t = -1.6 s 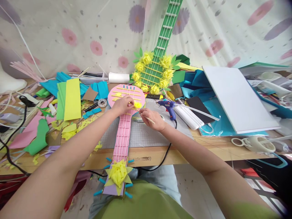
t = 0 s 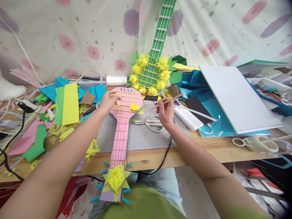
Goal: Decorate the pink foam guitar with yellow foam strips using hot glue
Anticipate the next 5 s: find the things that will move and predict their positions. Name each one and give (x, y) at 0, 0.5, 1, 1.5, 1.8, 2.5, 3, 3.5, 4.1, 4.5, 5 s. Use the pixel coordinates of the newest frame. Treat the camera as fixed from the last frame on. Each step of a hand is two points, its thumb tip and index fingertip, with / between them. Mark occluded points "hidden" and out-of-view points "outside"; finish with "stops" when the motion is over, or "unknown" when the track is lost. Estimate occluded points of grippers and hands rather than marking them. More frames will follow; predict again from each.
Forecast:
blue hot glue gun: (166, 108) (166, 108) (166, 108) (166, 106) (165, 106) (150, 105) (148, 107) (147, 106) (165, 97) (168, 105) (168, 106)
thin wooden stick: (162, 104) (149, 112) (143, 114) (146, 112) stops
small yellow petal: hidden (114, 103) (116, 104) (116, 104) (120, 105) (129, 111) (129, 111) (129, 111) (128, 111) (123, 110) (127, 112)
left hand: (117, 99)/(116, 93) (109, 103)/(106, 102) (114, 105)/(115, 104) (114, 100)/(114, 100) (119, 101)/(118, 101) (129, 112)/(123, 109) (128, 112)/(123, 109) (128, 112)/(124, 109) (129, 111)/(124, 110) (122, 111)/(120, 110) (128, 116)/(125, 113)
right hand: (161, 102)/(159, 101) (148, 113)/(145, 112) (149, 114)/(145, 111) (166, 114)/(171, 118) (162, 110)/(167, 111) (146, 110)/(150, 114) (143, 111)/(147, 114) (142, 111)/(147, 113) (159, 99)/(159, 106) (162, 106)/(165, 110) (167, 114)/(173, 110)

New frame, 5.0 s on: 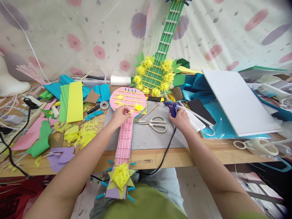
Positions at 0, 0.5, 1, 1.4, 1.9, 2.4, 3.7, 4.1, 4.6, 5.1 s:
small yellow petal: (131, 111) (135, 111) (137, 110) (137, 109) (137, 108) (138, 109) (138, 108) (138, 108) hidden hidden
left hand: (132, 115)/(130, 112) (132, 114)/(131, 114) (138, 113)/(134, 113) (137, 113)/(134, 112) (138, 113)/(134, 112) (136, 112)/(135, 111) (131, 106)/(129, 101) (115, 102)/(114, 99) (120, 106)/(118, 106) (122, 103)/(118, 101)
right hand: (170, 115)/(176, 112) (155, 112)/(155, 113) (156, 113)/(155, 114) (156, 114)/(156, 115) (156, 114)/(155, 115) (156, 114)/(155, 115) (156, 114)/(155, 115) (156, 113)/(156, 114) (157, 113)/(157, 114) (171, 116)/(179, 120)

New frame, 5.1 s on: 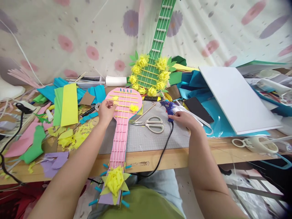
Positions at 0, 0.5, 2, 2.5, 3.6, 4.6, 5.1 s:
blue hot glue gun: (169, 107) (169, 105) (147, 108) (160, 103) (166, 104) stops
small yellow petal: (115, 105) (125, 106) (131, 111) (128, 109) (124, 106) stops
left hand: (117, 105)/(113, 102) (127, 108)/(123, 108) (130, 110)/(130, 111) (130, 110)/(128, 111) (123, 107)/(119, 102) (122, 105)/(119, 96) (122, 105)/(120, 97)
right hand: (167, 116)/(175, 120) (166, 108)/(168, 109) (144, 113)/(147, 117) (155, 106)/(157, 110) (143, 108)/(146, 107) (126, 103)/(124, 101) (127, 103)/(126, 103)

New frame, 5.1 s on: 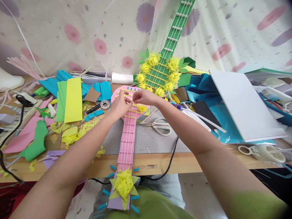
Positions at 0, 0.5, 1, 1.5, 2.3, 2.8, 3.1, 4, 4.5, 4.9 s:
small yellow petal: (134, 105) (139, 110) (139, 105) (140, 108) (141, 108) (141, 108) (141, 108) hidden hidden hidden
left hand: (131, 104)/(129, 95) (139, 113)/(139, 108) (148, 117)/(145, 111) (151, 119)/(148, 113) (148, 117)/(146, 113) (137, 112)/(135, 104) (139, 113)/(136, 104) (133, 111)/(133, 101) (137, 107)/(135, 98) (120, 102)/(121, 95)
right hand: (136, 102)/(134, 102) (139, 98)/(138, 98) (140, 102)/(138, 103) (140, 104)/(138, 107) (143, 105)/(139, 107) (144, 105)/(137, 104) (146, 101)/(140, 100) (161, 116)/(158, 112) stops

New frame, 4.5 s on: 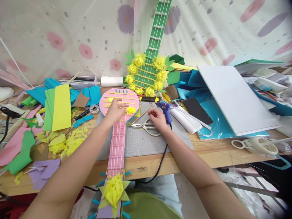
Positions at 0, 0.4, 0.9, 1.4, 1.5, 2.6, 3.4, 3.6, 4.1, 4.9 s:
blue hot glue gun: (165, 108) (165, 108) (165, 108) (165, 108) (165, 109) (150, 113) (151, 112) (152, 111) (164, 106) (165, 108)
small yellow petal: (108, 105) (108, 105) (109, 106) (110, 102) (112, 103) (129, 113) (131, 114) (131, 114) (126, 108) (120, 110)
left hand: (124, 110)/(123, 100) (108, 106)/(108, 99) (111, 106)/(107, 107) (111, 105)/(109, 103) (114, 105)/(112, 102) (128, 113)/(127, 113) (129, 113)/(129, 114) (131, 114)/(130, 113) (129, 109)/(126, 106) (122, 109)/(120, 108)
right hand: (151, 117)/(148, 114) (152, 118)/(148, 115) (153, 117)/(150, 114) (166, 121)/(174, 123) (164, 117)/(172, 118) (146, 118)/(147, 118) (146, 117)/(147, 117) (149, 115)/(149, 115) (160, 109)/(164, 111) (163, 121)/(171, 116)

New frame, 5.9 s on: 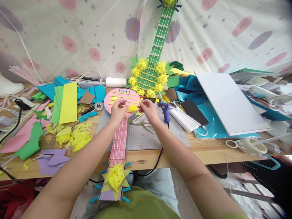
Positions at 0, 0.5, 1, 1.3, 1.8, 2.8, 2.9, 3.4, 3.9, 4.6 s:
small yellow petal: (127, 103) (135, 106) (134, 108) stops
left hand: (130, 106)/(128, 102) (136, 109)/(138, 109) (134, 107)/(135, 107) (133, 107)/(135, 107) (133, 107)/(135, 107) (133, 106)/(134, 106) (133, 106)/(134, 106) (132, 111)/(132, 104) stops
right hand: (139, 103)/(141, 105) (142, 113)/(143, 113) (138, 112)/(139, 111) (138, 112)/(138, 111) (137, 111)/(136, 110) (135, 112)/(134, 111) (135, 112)/(134, 111) (139, 108)/(136, 111) (139, 109)/(136, 111) (138, 111)/(135, 112)

